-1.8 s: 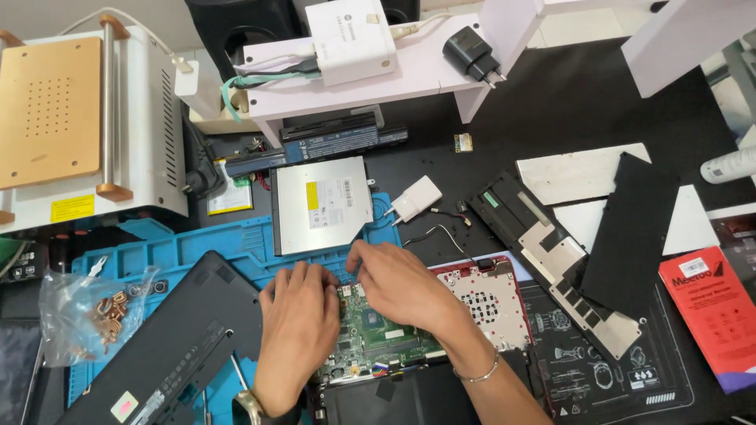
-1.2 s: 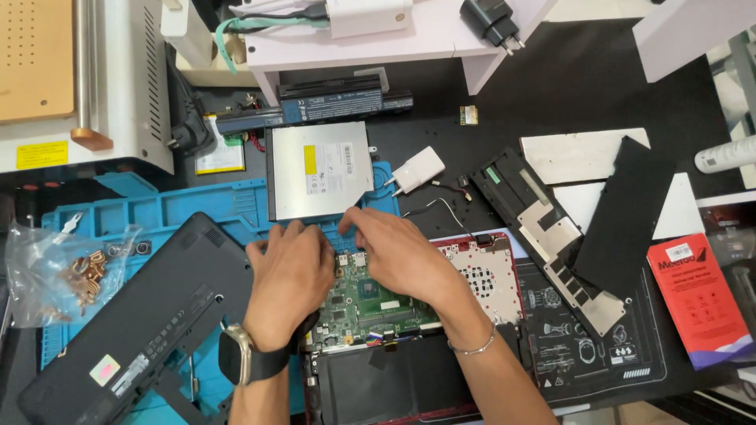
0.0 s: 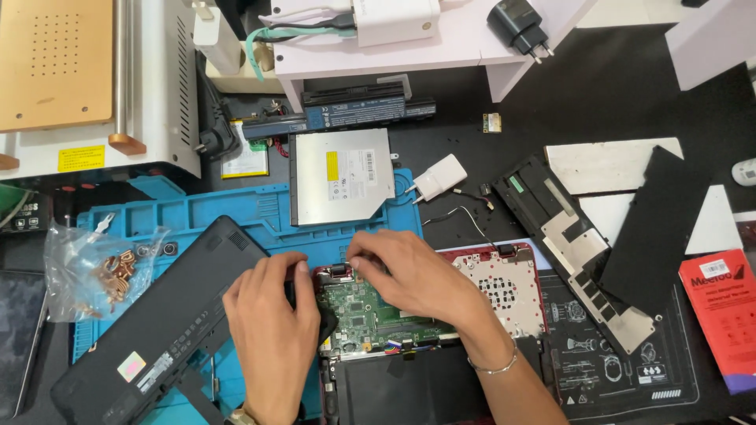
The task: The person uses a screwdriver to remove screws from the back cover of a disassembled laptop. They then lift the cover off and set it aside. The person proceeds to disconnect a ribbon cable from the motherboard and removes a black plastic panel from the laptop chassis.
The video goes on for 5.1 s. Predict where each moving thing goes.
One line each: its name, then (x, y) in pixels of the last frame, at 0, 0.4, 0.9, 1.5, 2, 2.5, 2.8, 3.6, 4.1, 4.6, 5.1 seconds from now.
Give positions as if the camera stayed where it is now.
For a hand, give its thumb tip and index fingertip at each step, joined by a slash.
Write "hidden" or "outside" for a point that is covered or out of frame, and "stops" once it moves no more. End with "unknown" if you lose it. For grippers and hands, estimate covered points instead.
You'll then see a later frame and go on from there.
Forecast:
small laptop ribbon cable: (339, 277) (334, 274) (333, 274) (341, 279) (354, 279) (361, 277) (361, 278) (357, 285) (353, 282) (351, 284) (342, 280)
left hand: (304, 267)/(301, 264) (314, 279)/(317, 269) (314, 283)/(317, 271) (321, 300)/(328, 282) (323, 297)/(329, 284) (321, 297)/(329, 285) (321, 297)/(329, 284) (328, 293)/(331, 278) (351, 301)/(341, 280) (357, 303)/(340, 284) (336, 294)/(331, 284)
right hand: (354, 266)/(358, 261) (352, 281)/(338, 270) (352, 281)/(339, 270) (352, 274)/(341, 269) (372, 274)/(356, 267) (375, 289)/(369, 266) (366, 299)/(367, 269) (370, 300)/(364, 273) (377, 292)/(366, 278) (363, 293)/(364, 273) (364, 284)/(357, 269)

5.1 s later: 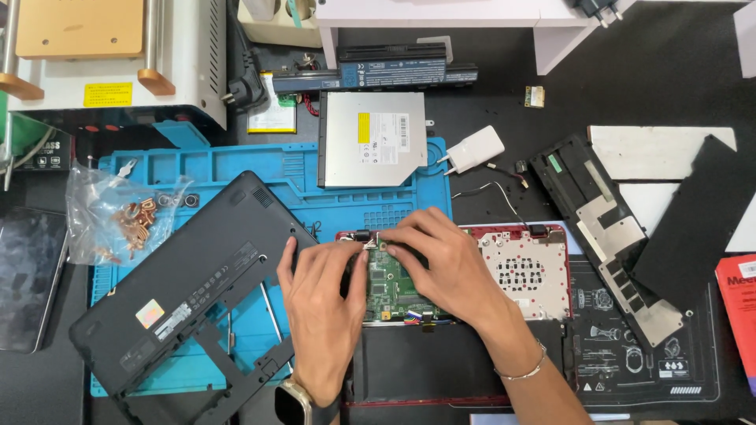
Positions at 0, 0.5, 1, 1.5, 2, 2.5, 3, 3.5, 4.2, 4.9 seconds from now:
left hand: (363, 258)/(360, 247) (355, 274)/(368, 245) (347, 263)/(360, 247) (350, 270)/(355, 257) (353, 269)/(352, 256) (351, 264)/(351, 256) (351, 258)/(346, 256) (349, 253)/(350, 247) (350, 255)/(347, 250) (354, 253)/(348, 243)
right hand: (391, 251)/(386, 235) (391, 251)/(384, 233) (396, 260)/(376, 243) (394, 266)/(373, 250) (378, 262)/(372, 247) (380, 258)/(374, 248) (379, 261)/(373, 248) (376, 260)/(375, 251) (381, 249)/(370, 235) (385, 245)/(374, 235)

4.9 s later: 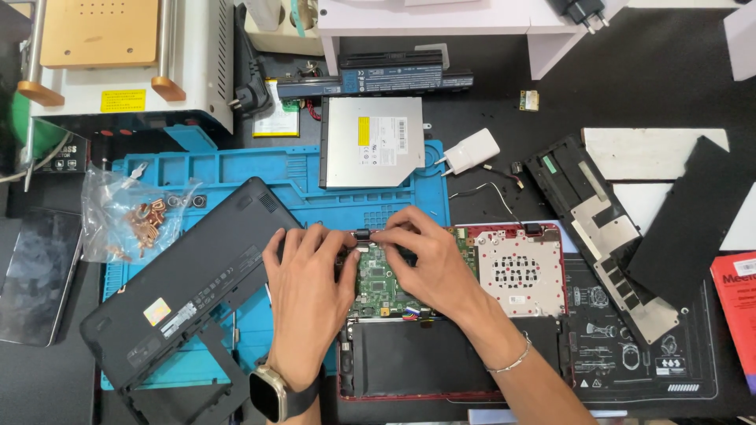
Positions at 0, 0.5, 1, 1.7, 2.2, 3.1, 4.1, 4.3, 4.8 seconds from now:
left hand: (355, 252)/(349, 243) (353, 248)/(347, 244) (349, 251)/(348, 245) (352, 254)/(353, 244) (346, 252)/(345, 248) (351, 253)/(347, 249) (342, 279)/(351, 254) (347, 285)/(351, 256) (351, 288)/(352, 265)
right hand: (385, 246)/(375, 235) (387, 246)/(376, 235) (389, 249)/(375, 236) (373, 246)/(376, 237) (372, 250)/(374, 238) (371, 246)/(376, 238) (370, 252)/(374, 239) (371, 251)/(375, 238) (377, 248)/(375, 237)

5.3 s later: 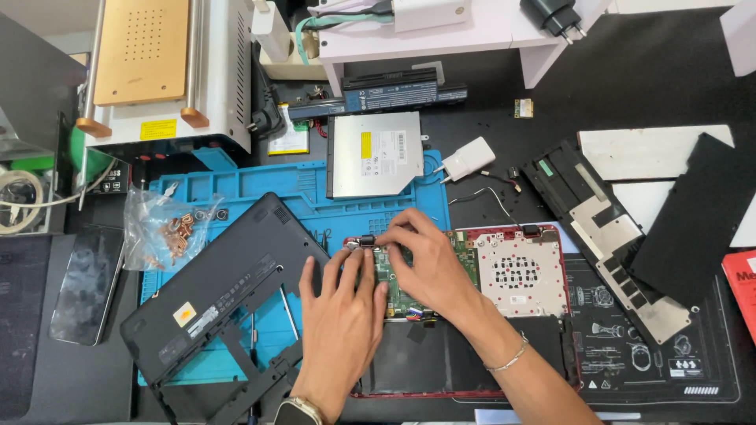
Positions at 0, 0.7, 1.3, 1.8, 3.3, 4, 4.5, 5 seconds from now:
left hand: (382, 285)/(367, 251) (374, 288)/(366, 258) (379, 288)/(362, 253) (388, 284)/(363, 270) (401, 283)/(366, 250) (399, 283)/(368, 246) stops
right hand: (390, 246)/(381, 239) (395, 263)/(381, 249) (396, 271)/(380, 252) (402, 256)/(384, 248) (452, 311)/(437, 293) (543, 237)/(535, 217) (540, 233)/(536, 223) (538, 235)/(537, 226)

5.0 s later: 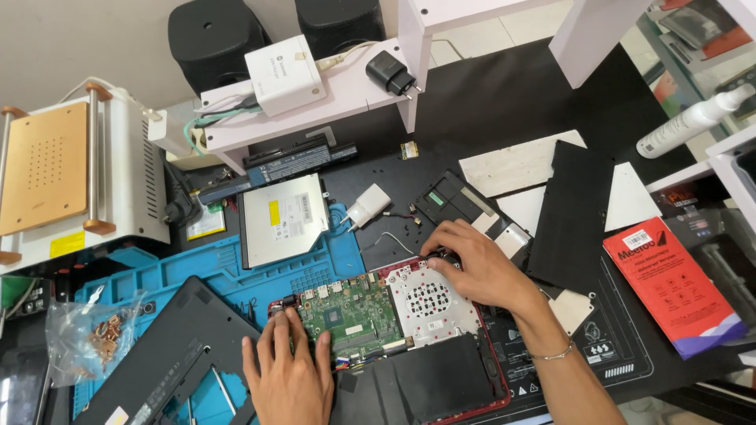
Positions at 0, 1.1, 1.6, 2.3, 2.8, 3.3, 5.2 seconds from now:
black laptop bottom cover with cutouts: (165, 375) (165, 375) (165, 375) (165, 375) (165, 375) (165, 375) (179, 354)
left hand: (323, 338)/(289, 308) (324, 336)/(303, 308) (372, 300)/(368, 300) (345, 281)/(340, 282) (342, 280)/(344, 281) (314, 326)/(313, 329) outside/(242, 417)

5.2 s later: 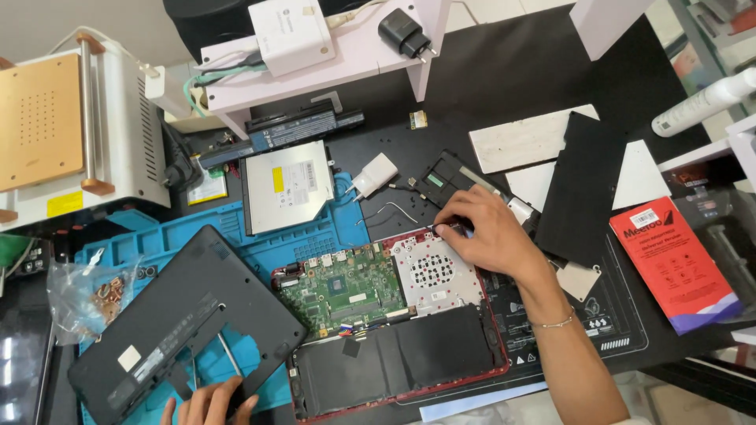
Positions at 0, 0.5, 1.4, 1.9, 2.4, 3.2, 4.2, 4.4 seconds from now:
long black access panel with foil-lined underside: (510, 215) (491, 214) (522, 175) (523, 305) (386, 357) (392, 368) (335, 424) (374, 412)
black laptop bottom cover with cutouts: (171, 321) (174, 323) (177, 317) (157, 339) stops
left hand: (251, 398)/(234, 385) (245, 398)/(233, 383) (267, 385)/(255, 361) (367, 347)/(359, 313) (286, 388)/(273, 372) (297, 385)/(271, 381) unknown
right hand: (442, 234)/(442, 227) (462, 224)/(476, 188) (500, 215)/(548, 139) (529, 358)/(547, 223) (486, 341)/(479, 313) (486, 341)/(495, 326) (398, 418)/(375, 360) (433, 385)/(419, 345)

